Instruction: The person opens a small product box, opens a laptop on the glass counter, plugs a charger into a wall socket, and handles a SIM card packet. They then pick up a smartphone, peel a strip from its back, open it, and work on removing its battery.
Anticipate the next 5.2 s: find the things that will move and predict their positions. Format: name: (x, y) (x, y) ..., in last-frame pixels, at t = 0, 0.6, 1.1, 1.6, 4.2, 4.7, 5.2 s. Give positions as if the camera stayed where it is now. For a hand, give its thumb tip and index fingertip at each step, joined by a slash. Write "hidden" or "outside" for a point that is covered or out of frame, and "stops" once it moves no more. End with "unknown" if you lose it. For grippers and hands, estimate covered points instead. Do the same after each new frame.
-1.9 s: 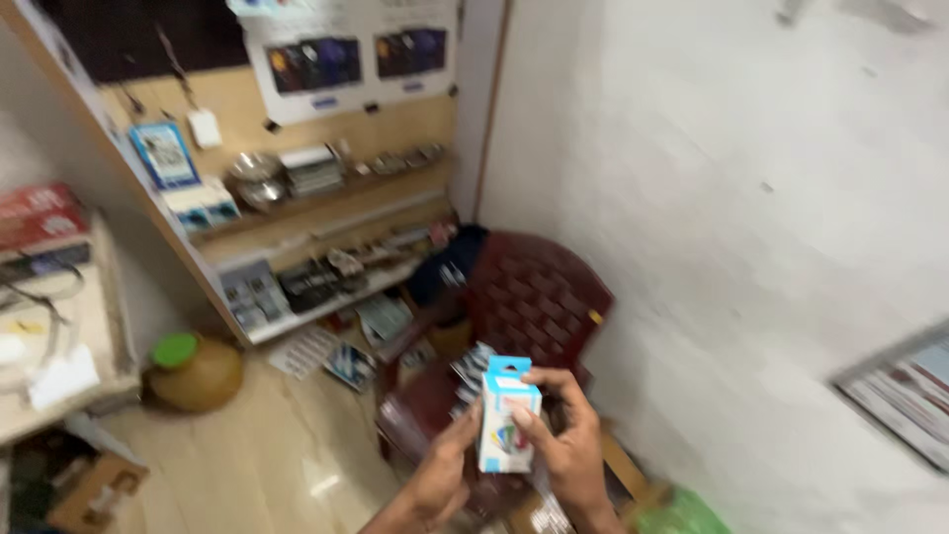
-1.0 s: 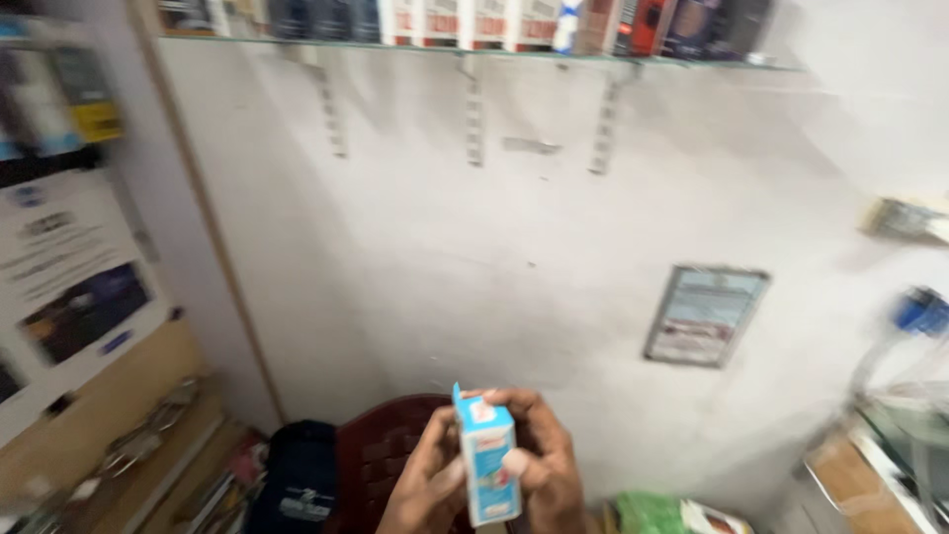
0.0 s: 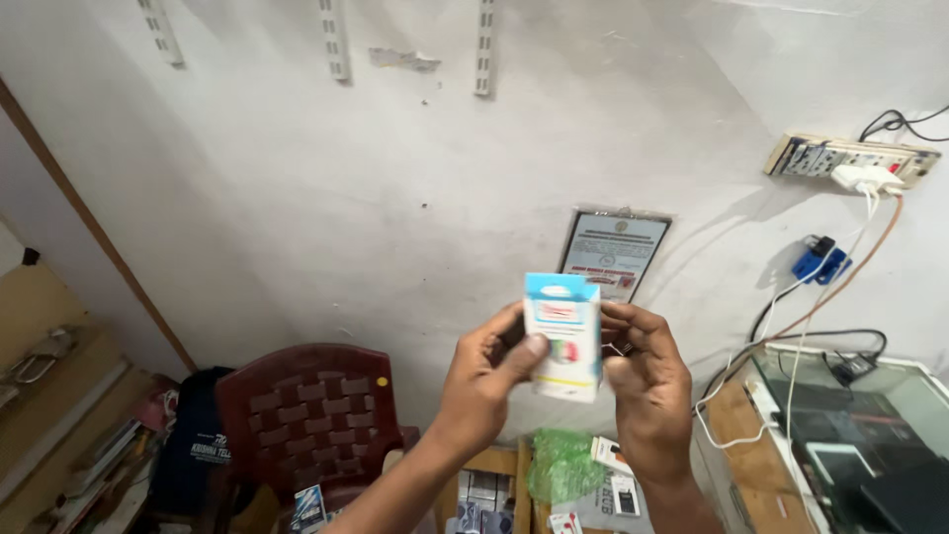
small blue and white product box: (562, 338) (583, 269) (608, 237) (604, 201) outside outside outside
left hand: (546, 339)/(559, 308) (582, 284)/(545, 241) (595, 238)/(560, 192) (627, 218)/(580, 182) (532, 298)/(524, 285) (525, 309)/(517, 299) (541, 224)/(530, 212)
right hand: (608, 358)/(608, 306) (570, 307)/(630, 254) (657, 244)/(610, 219) (614, 250)/(629, 189) outside outside outside

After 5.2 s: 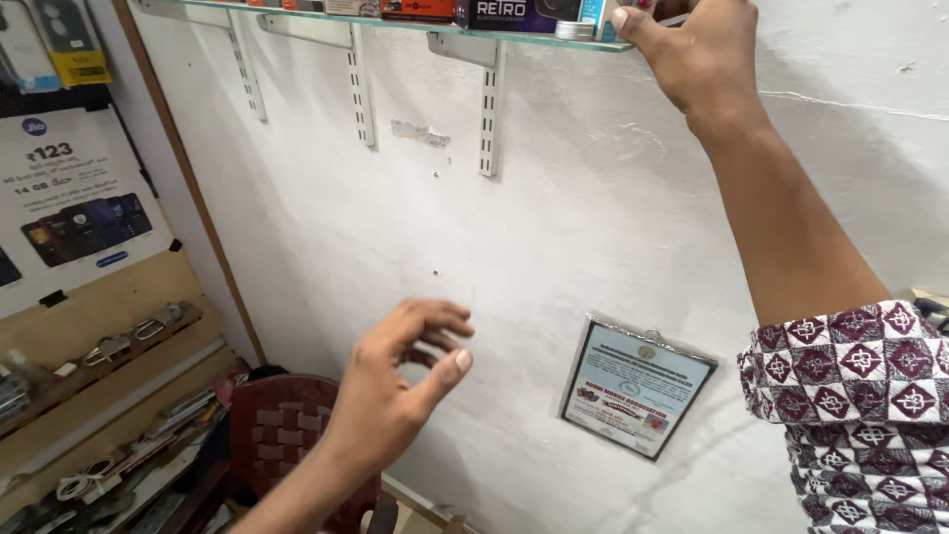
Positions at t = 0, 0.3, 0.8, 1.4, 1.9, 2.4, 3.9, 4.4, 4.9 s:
small blue and white product box: (609, 19) (604, 23) (617, 26) (578, 24) (566, 26) (590, 34) hidden hidden hidden
left hand: (462, 359)/(464, 339) (485, 366)/(488, 349) (467, 322)/(466, 299) (465, 41)/outside (469, 48)/(445, 5) (463, 55)/(445, 21) unknown
right hand: (619, 13)/(641, 17) (616, 14)/(638, 33) (640, 9)/(643, 19) (601, 24)/(585, 31) (598, 21)/(590, 26) (631, 13)/(623, 25) outside outside unknown

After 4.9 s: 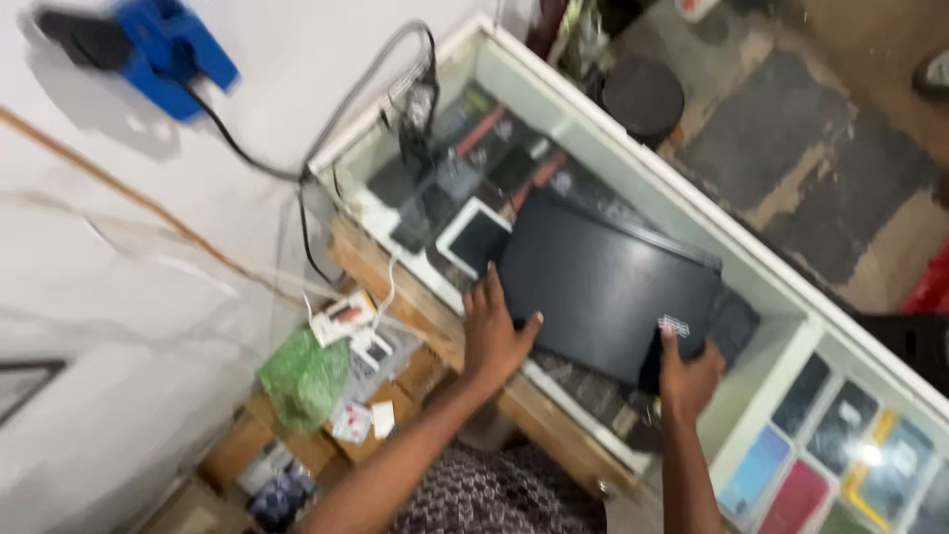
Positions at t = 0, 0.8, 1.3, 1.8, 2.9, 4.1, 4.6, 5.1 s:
black Acer laptop: (605, 289) (567, 252) (573, 258) (589, 213) (587, 215) stops
left hand: (534, 318)/(488, 271) (491, 302)/(458, 248) (480, 329)/(464, 254) (484, 326)/(456, 254) (439, 292)/(417, 254) (515, 297)/(481, 239) stops
right hand: (668, 329)/(707, 340) (575, 342)/(614, 291) (570, 350)/(569, 320) (703, 102)/(698, 105) (442, 260)/(465, 203) (622, 265)/(657, 241) stops

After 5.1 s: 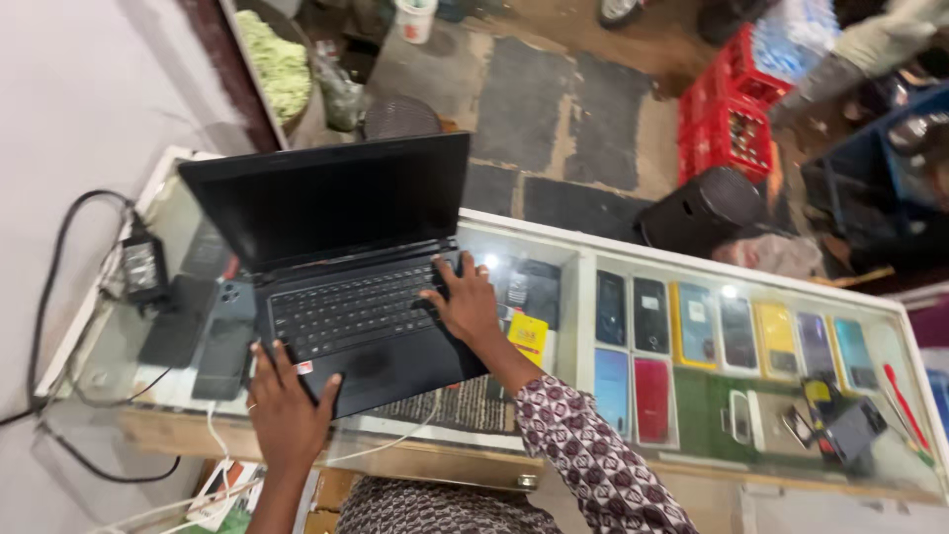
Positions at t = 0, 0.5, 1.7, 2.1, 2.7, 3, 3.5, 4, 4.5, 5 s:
black Acer laptop: (359, 270) (358, 268) (369, 265) (366, 263) (370, 264) (373, 258) (374, 258) (374, 256) (377, 252) (361, 259)
black laptop power adapter with thin cable: (142, 267) (142, 267) (143, 274) (137, 273) (145, 274) (141, 266) (148, 263) (143, 261) (146, 260) (122, 266)
left hand: (338, 377)/(273, 344) (337, 371)/(270, 341) (212, 331)/(192, 338) (220, 368)/(204, 380) (228, 328)/(227, 320) (250, 312)/(246, 305) (254, 299)/(251, 290) (253, 306)/(249, 298) (257, 296)/(254, 291) (249, 309)/(232, 291)
right hand: (422, 293)/(437, 256) (420, 292)/(434, 256) (450, 291)/(463, 267) (447, 292)/(462, 267) (455, 290)/(468, 266) (458, 288)/(469, 264) (457, 283)/(468, 262) (459, 280)/(470, 259) (457, 279)/(469, 258) (445, 286)/(454, 262)

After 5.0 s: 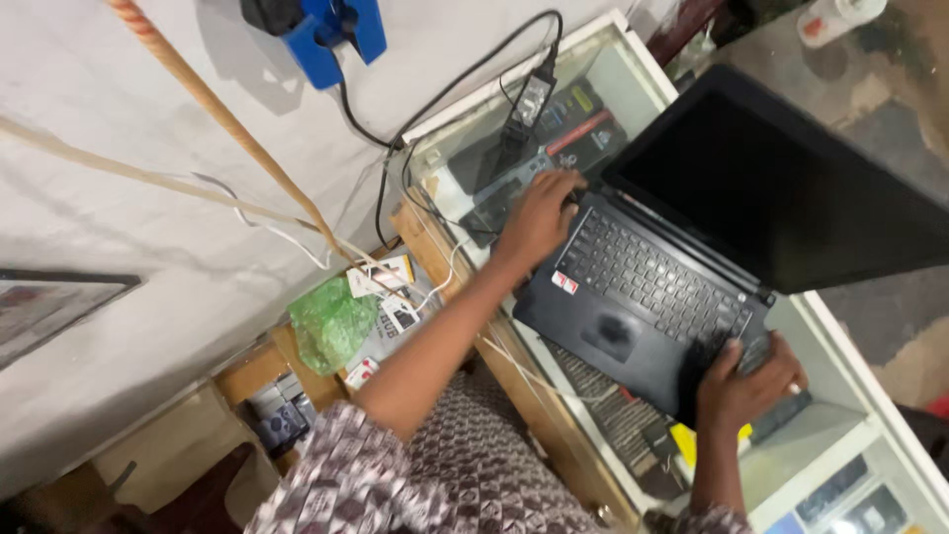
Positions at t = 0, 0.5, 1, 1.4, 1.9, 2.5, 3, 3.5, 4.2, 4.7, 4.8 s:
black Acer laptop: (682, 249) (694, 272) stops
black power cord with three-pin plug: (271, 13) (271, 13) (271, 13) outside outside outside (322, 113) (233, 99) outside outside outside
left hand: (571, 213)/(578, 190) (469, 410)/(474, 406) (308, 363)/(313, 356) (340, 370)/(345, 364) (310, 459)/(312, 447) (310, 431)/(314, 419) (246, 241)/(222, 198) (262, 143)/(268, 118) outside outside outside
right hand: (728, 340)/(763, 331) (490, 164)/(494, 160) (411, 145)/(415, 136) (271, 19)/outside outside (342, 13)/outside (336, 119)/(356, 84) (251, 103)/(273, 68) unknown

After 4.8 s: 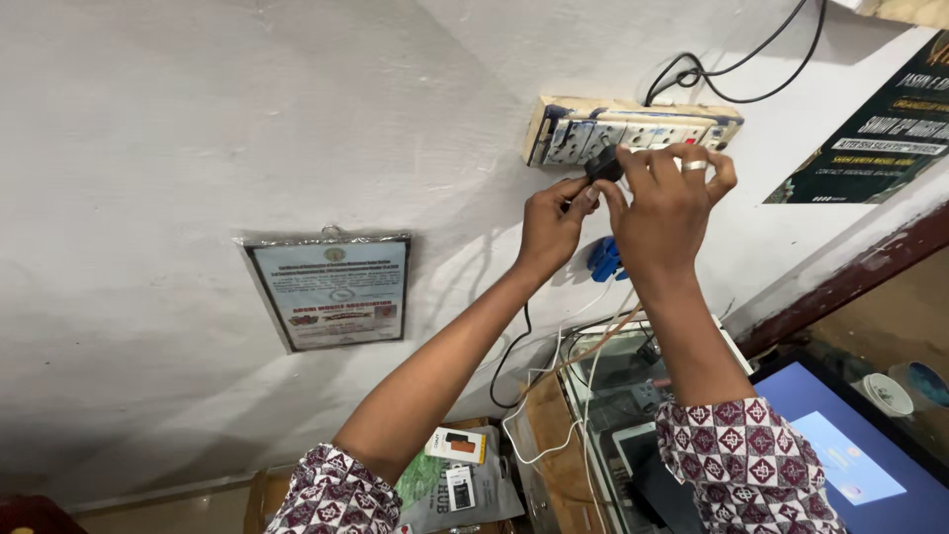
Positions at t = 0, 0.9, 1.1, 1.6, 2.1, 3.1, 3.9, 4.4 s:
black power cord with three-pin plug: (603, 166) (570, 160) (567, 157) (566, 150) (566, 167) (566, 167) (566, 167) hidden
left hand: (595, 191)/(601, 178) (565, 186)/(569, 186) (562, 186)/(569, 183) (556, 184)/(562, 196) (511, 250)/(508, 241) (616, 177)/(601, 208) (520, 484)/(523, 493) outside
right hand: (604, 186)/(623, 157) (570, 177)/(583, 151) (567, 167)/(590, 150) (563, 162)/(604, 159) (561, 323)/(578, 322) (731, 510)/(702, 516) (616, 483)/(618, 477) outside

